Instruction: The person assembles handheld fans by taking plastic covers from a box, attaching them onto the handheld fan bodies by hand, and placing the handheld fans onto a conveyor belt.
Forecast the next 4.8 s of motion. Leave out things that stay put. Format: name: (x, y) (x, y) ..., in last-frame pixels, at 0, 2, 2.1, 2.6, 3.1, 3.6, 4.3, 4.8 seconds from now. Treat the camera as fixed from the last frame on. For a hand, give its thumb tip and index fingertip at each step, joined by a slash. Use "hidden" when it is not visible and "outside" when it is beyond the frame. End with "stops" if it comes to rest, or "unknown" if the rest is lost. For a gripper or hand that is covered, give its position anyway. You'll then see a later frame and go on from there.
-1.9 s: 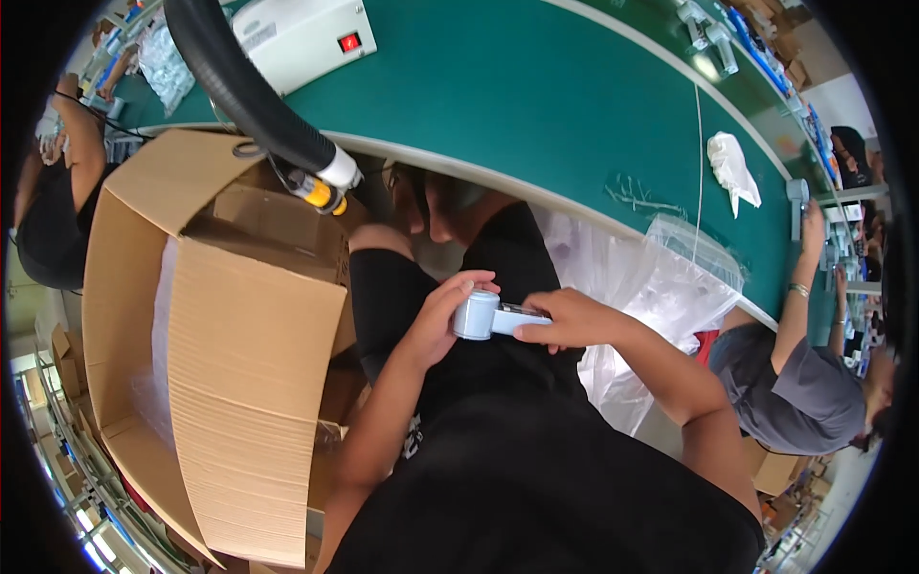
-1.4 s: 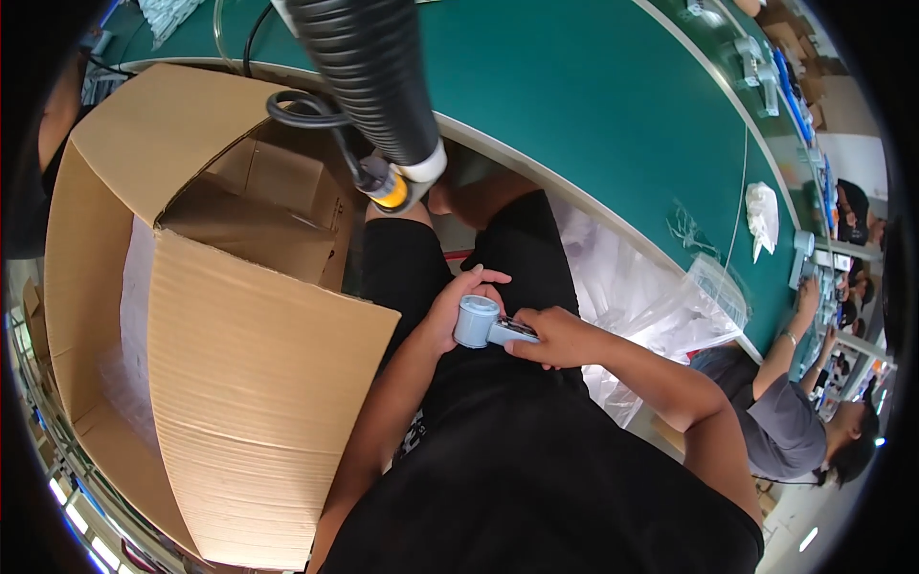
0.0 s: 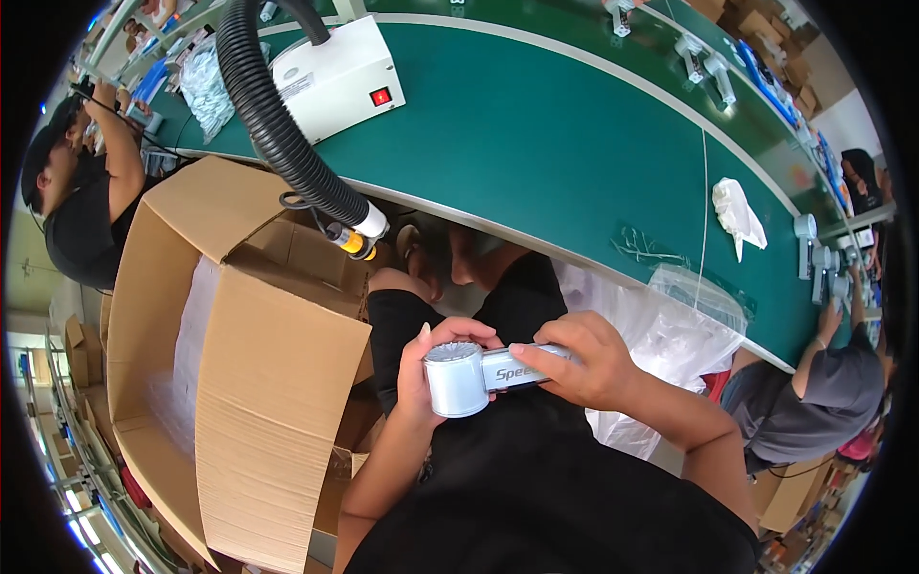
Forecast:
light blue handheld fan: (481, 375) (520, 269) (622, 68) (631, 12) (585, 9) stops
light blue handheld fan: (719, 76) (719, 76) (719, 76) (719, 76) (706, 45) (710, 82) (637, 236) (623, 279)
left hand: (420, 323)/(487, 328) (413, 294)/(481, 280) (417, 316)/(472, 303) (412, 355)/(425, 338) (406, 356)/(434, 349) (338, 514)/(344, 477) (277, 360)/(289, 337) (167, 316)/(190, 304)
right hand: (540, 366)/(518, 352) (559, 266)/(537, 243) (595, 148)/(597, 99) (607, 31)/(622, 44) (710, 74)/(706, 83) (727, 73)/(711, 63) (620, 261)/(613, 246) (589, 300)/(591, 278)

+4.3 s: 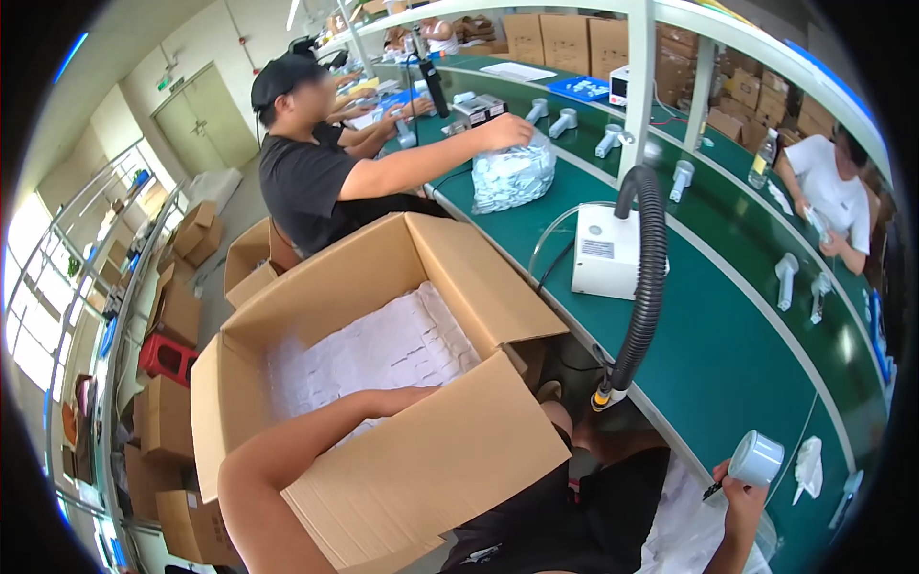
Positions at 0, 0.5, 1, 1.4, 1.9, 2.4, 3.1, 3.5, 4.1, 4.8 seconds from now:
light blue handheld fan: (751, 464) (731, 487) (682, 438) (638, 388) (641, 388) (652, 415) (680, 451) (622, 444) (621, 494) (581, 522)
clear plastic cover: hidden hidden (578, 488) (581, 403) (592, 413) (604, 423) (611, 507) (608, 480) (629, 510) (601, 525)
left hand: (440, 420)/(453, 409) (387, 326)/(405, 331) (594, 476)/(589, 457) (591, 399)/(580, 377) (608, 403)/(604, 386) (614, 423)/(611, 395) (617, 472)/(639, 487) (591, 438)/(618, 437) (613, 484)/(622, 452) (578, 477)/(598, 493)
right hand: (729, 478)/(729, 467) (698, 496)/(705, 483) (650, 440)/(649, 434) (609, 401)/(625, 388) (614, 400)/(623, 387) (629, 419)/(638, 403) (681, 489)/(645, 456) (605, 508)/(632, 429) (617, 524)/(614, 503) (596, 533)/(587, 533)

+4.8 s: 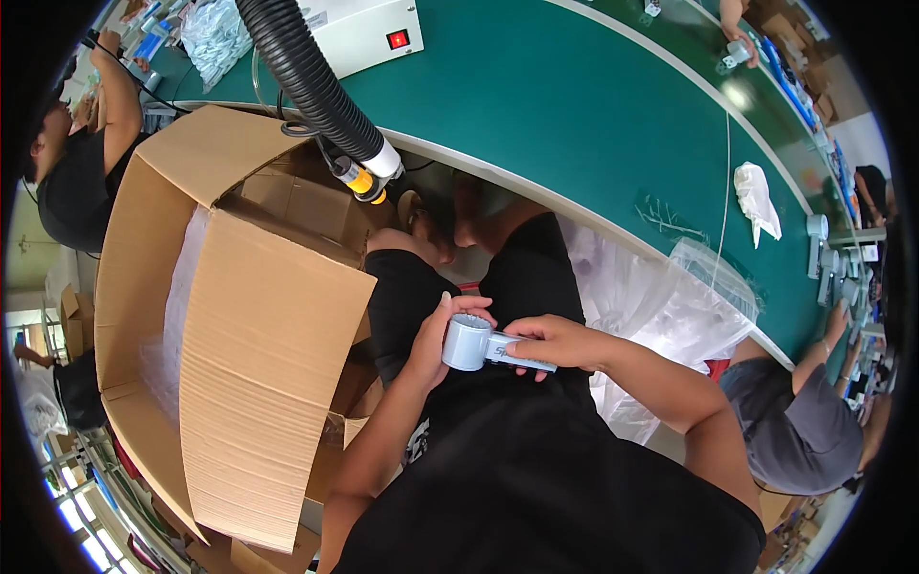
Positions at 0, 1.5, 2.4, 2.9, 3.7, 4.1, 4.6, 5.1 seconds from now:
light blue handheld fan: (482, 346) (473, 351) (523, 416) (535, 422) (500, 336) (470, 316) (631, 11) outside
clear plastic cover: (511, 337) hidden (532, 365) hidden hidden hidden hidden hidden
left hand: (448, 294)/(488, 299) (433, 300)/(476, 291) (456, 377)/(492, 339) (457, 353)/(496, 318) (462, 282)/(499, 293) (456, 277)/(486, 288) (395, 284)/(437, 275) (381, 283)/(412, 269)
right hand: (509, 352)/(503, 353) (524, 342)/(494, 321) (557, 386)/(555, 354) (556, 405)/(528, 414) (512, 353)/(528, 333) (478, 341)/(500, 325) (628, 98)/(620, 105) (618, 3)/(639, 18)

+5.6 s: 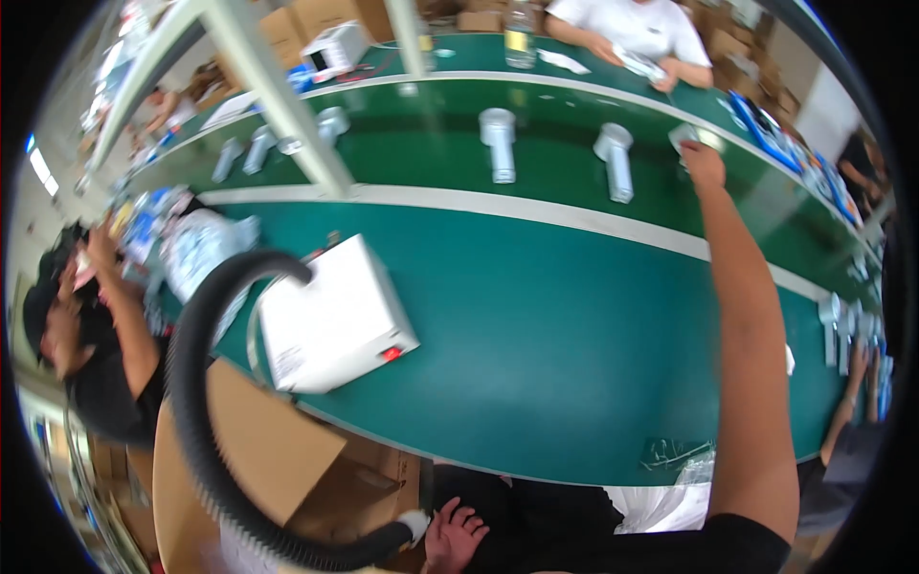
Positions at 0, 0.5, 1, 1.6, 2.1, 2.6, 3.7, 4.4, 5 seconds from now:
light blue handheld fan: (686, 142) (785, 253) (466, 500) (482, 495) (519, 514) (523, 516) (600, 514) (531, 501) (521, 531)
clear plastic cover: hidden hidden hidden hidden hidden outside (483, 505) (496, 531) (543, 548)
left hand: (433, 513)/(458, 498) outside (283, 566)/(271, 553) (306, 560)/(313, 555) (221, 535)/(241, 536) (442, 570)/outside (476, 496)/(455, 459) (521, 550)/(491, 492) (457, 524)/(482, 502)
right hand: (683, 145)/(682, 142) (811, 224)/(772, 185) (465, 495)/(467, 502) (486, 510)/(485, 503) (520, 534)/(522, 514) (521, 540)/(515, 519) (584, 536)/(571, 504) (511, 546)/(486, 506) (544, 551)/(535, 513)

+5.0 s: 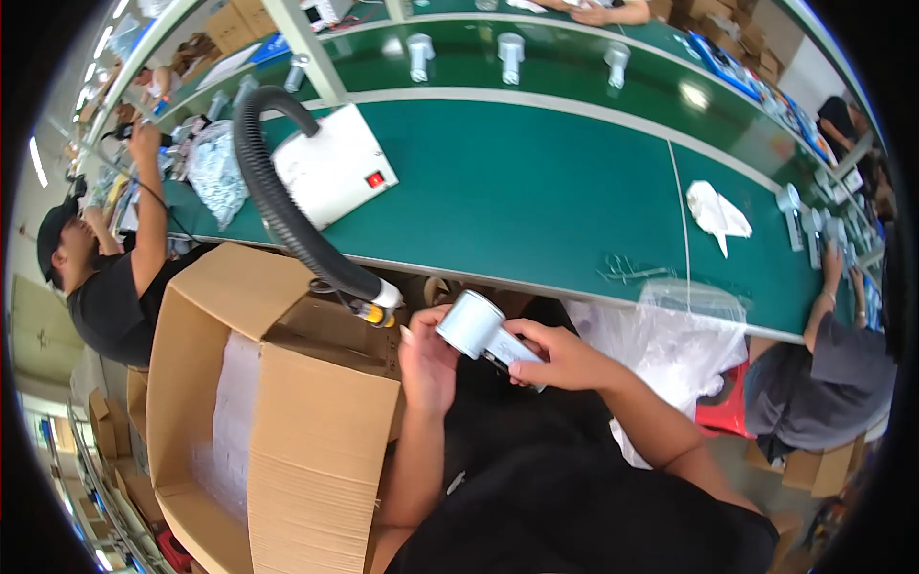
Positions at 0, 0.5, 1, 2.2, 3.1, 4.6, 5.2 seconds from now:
light blue handheld fan: (484, 333) (489, 370) (465, 363) (464, 408) (465, 398) (515, 47) (515, 47)
light blue handheld fan: (616, 63) (616, 63) (616, 63) (616, 63) (616, 63) (584, 45) (573, 221)
clear plastic cover: (511, 366) (542, 380) hidden (509, 388) hidden hidden hidden
left hand: (423, 329)/(446, 309) (494, 328)/(514, 344) (493, 330)/(513, 334) (468, 398)/(488, 365) (464, 369)/(484, 367) (424, 381)/(446, 367) (375, 556)/(375, 542)
right hand: (512, 369)/(500, 334) (524, 373)/(542, 374) (502, 370)/(529, 364) (531, 409)/(516, 374) (497, 412)/(508, 390) (577, 52)/(577, 42) (621, 258)/(581, 207)

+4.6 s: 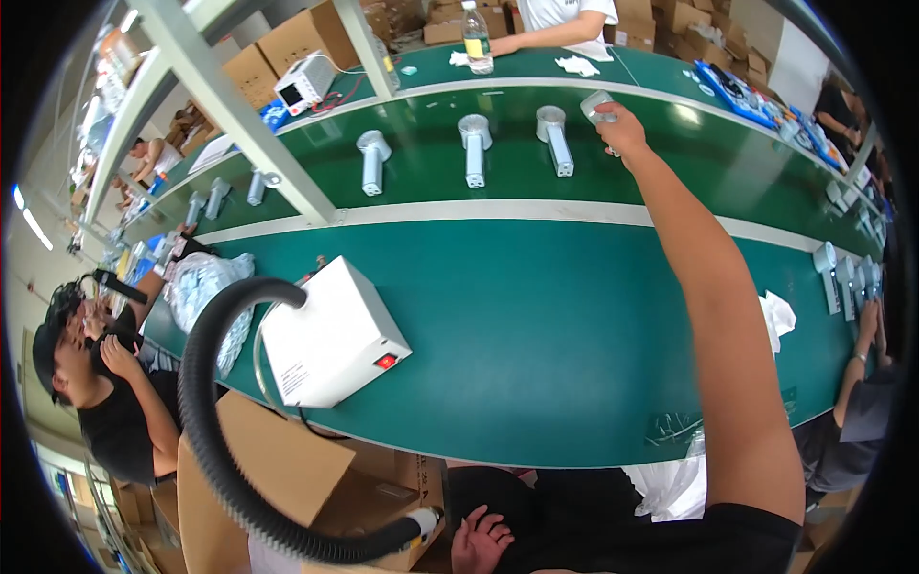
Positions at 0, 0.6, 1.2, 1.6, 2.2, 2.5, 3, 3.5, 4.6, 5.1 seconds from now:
light blue handheld fan: (600, 112) (579, 526) (446, 508) (395, 500) (542, 537) (566, 528) (610, 521) (553, 526) (548, 563) (548, 546)
clear plastic cover: hidden hidden hidden hidden outside (529, 535) (440, 485) (535, 550) (574, 540) hidden
left hand: (462, 521)/(483, 504) outside (320, 527)/(313, 498) (308, 494)/(301, 471) outside (514, 528)/(494, 501) (454, 488)/(438, 465) (536, 554)/(528, 500) (493, 535)/(532, 498) (542, 510)/(555, 503)
right hand: (599, 127)/(596, 113) (678, 472)/(643, 440) (437, 496)/(426, 470) (415, 498)/(401, 475) (568, 529)/(554, 496) (590, 515)/(576, 475) (624, 520)/(618, 481) (544, 542)/(525, 516) (556, 573)/(558, 505) (565, 542)/(584, 522)

